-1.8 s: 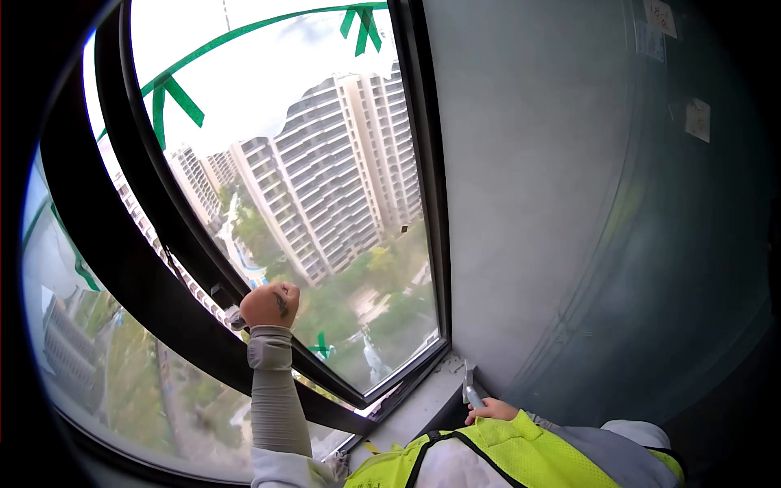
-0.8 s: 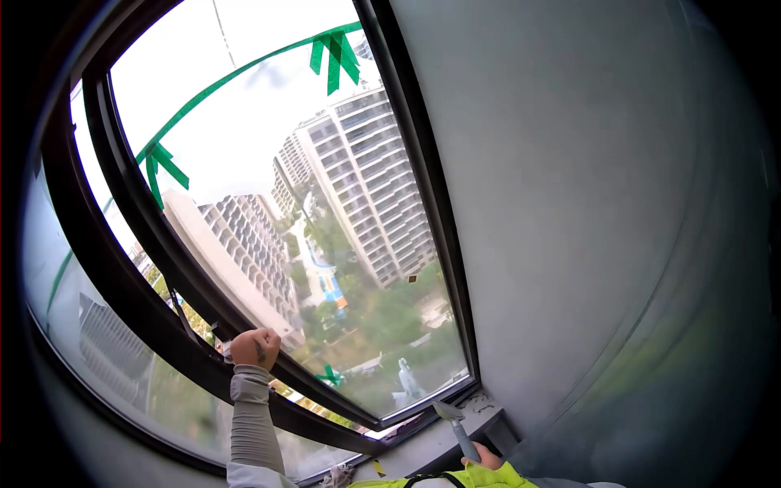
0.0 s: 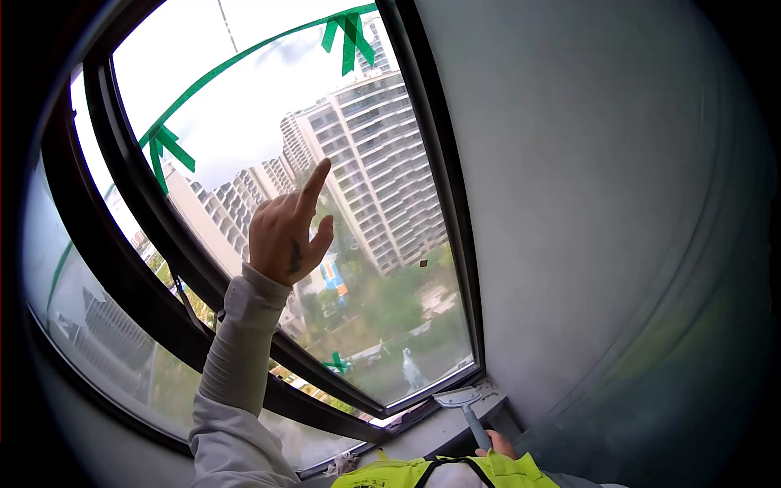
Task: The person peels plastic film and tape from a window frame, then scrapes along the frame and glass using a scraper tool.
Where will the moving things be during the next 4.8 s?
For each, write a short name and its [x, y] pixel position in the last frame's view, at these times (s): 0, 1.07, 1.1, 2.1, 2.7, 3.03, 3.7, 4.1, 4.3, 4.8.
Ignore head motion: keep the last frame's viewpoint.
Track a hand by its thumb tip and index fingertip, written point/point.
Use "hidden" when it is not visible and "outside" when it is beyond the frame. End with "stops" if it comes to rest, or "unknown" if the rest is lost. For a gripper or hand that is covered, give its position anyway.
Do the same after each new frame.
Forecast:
grey-handled scraper: [470, 415] [495, 420] [495, 419] outside outside outside stops
black-framed window sash: [311, 220] [311, 220] [311, 220] [225, 209] [205, 200] [209, 193] stops
left hand: [325, 217]/[327, 160] [380, 60]/[413, 29] [383, 63]/[413, 30] [279, 331]/[267, 335] stops
right hand: [473, 453]/[486, 431] [491, 451]/[504, 434] [491, 452]/[504, 435] [302, 30]/[311, 36] outside outside outside outside outside outside

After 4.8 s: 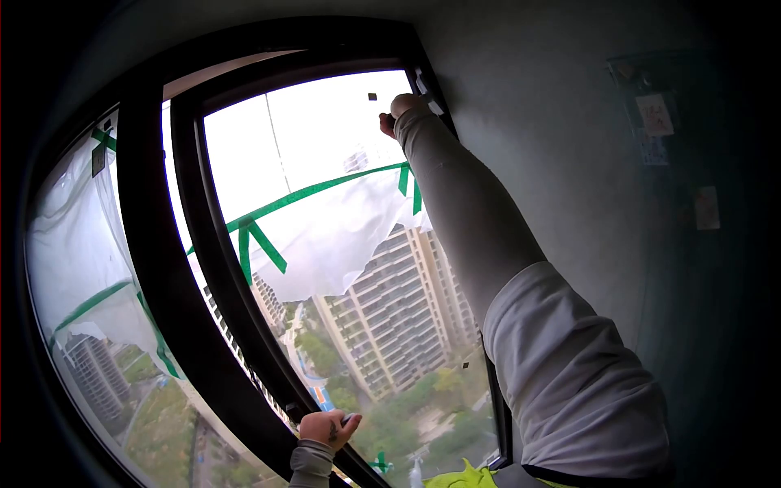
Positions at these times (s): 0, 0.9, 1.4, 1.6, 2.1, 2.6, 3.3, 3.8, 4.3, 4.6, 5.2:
grey-handled scraper: [423, 96] [386, 89] [386, 73] [420, 83] hidden hidden [411, 80] [429, 117] [418, 98] [430, 99] [450, 419]
black-framed window sash: [350, 288] [342, 289] [343, 286] [344, 284] [344, 284] [343, 286] [341, 284] [344, 287] [345, 285] [342, 286] [363, 314]
right hand: [402, 97]/[389, 107] [395, 70]/[387, 83] [390, 65]/[384, 70] [389, 74]/[383, 80] [390, 72]/[383, 78] [390, 70]/[383, 76] [395, 91]/[387, 96] [405, 126]/[398, 129] [405, 105]/[388, 114] [407, 111]/[396, 114] [438, 445]/[445, 437]

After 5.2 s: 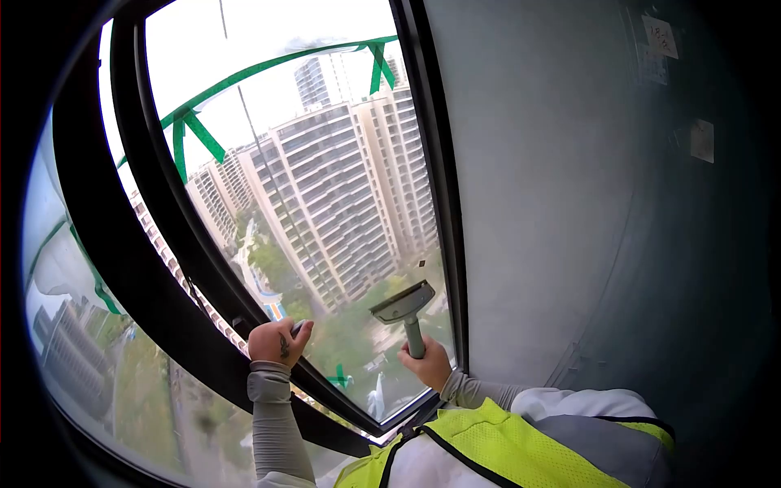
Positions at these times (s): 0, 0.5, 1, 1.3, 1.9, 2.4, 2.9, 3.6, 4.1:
grey-handled scraper: [411, 322] [458, 431] [465, 359] [456, 315] [450, 310] stops
black-framed window sash: [311, 201] [338, 279] [351, 270] [354, 258] stops
right hand: [400, 353]/[408, 344] [470, 450]/[478, 441] [457, 376]/[460, 378] [444, 331]/[451, 332] [434, 327]/[443, 328] [431, 323]/[439, 325] stops

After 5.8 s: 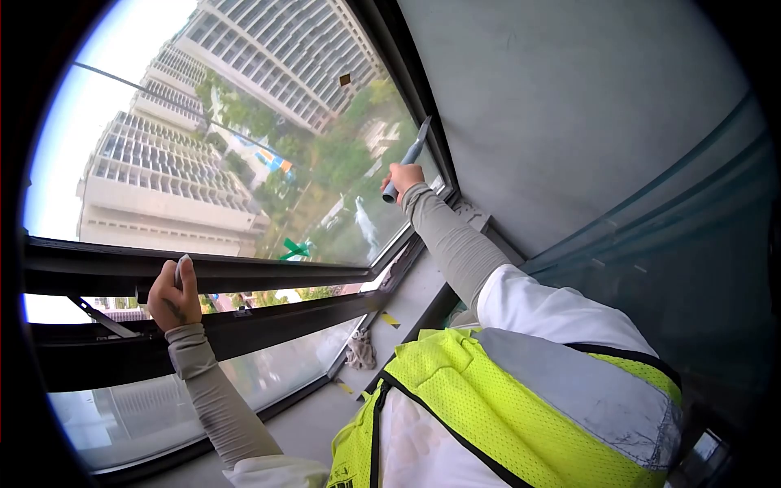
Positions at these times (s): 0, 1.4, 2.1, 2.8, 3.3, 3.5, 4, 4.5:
grey-handled scraper: [414, 151] [422, 170] [379, 78] [372, 68] [399, 94] [397, 109] [413, 134] [454, 281]
black-framed window sash: [229, 110] [188, 103] [170, 110] [171, 107] [176, 110] [182, 111] [204, 116] [242, 142]
right hand: [390, 166]/[390, 172] [405, 182]/[406, 187] [354, 104]/[366, 110] [352, 89]/[358, 95] [377, 109]/[383, 115] [377, 128]/[384, 134] [396, 145]/[398, 151] [449, 298]/[452, 301]

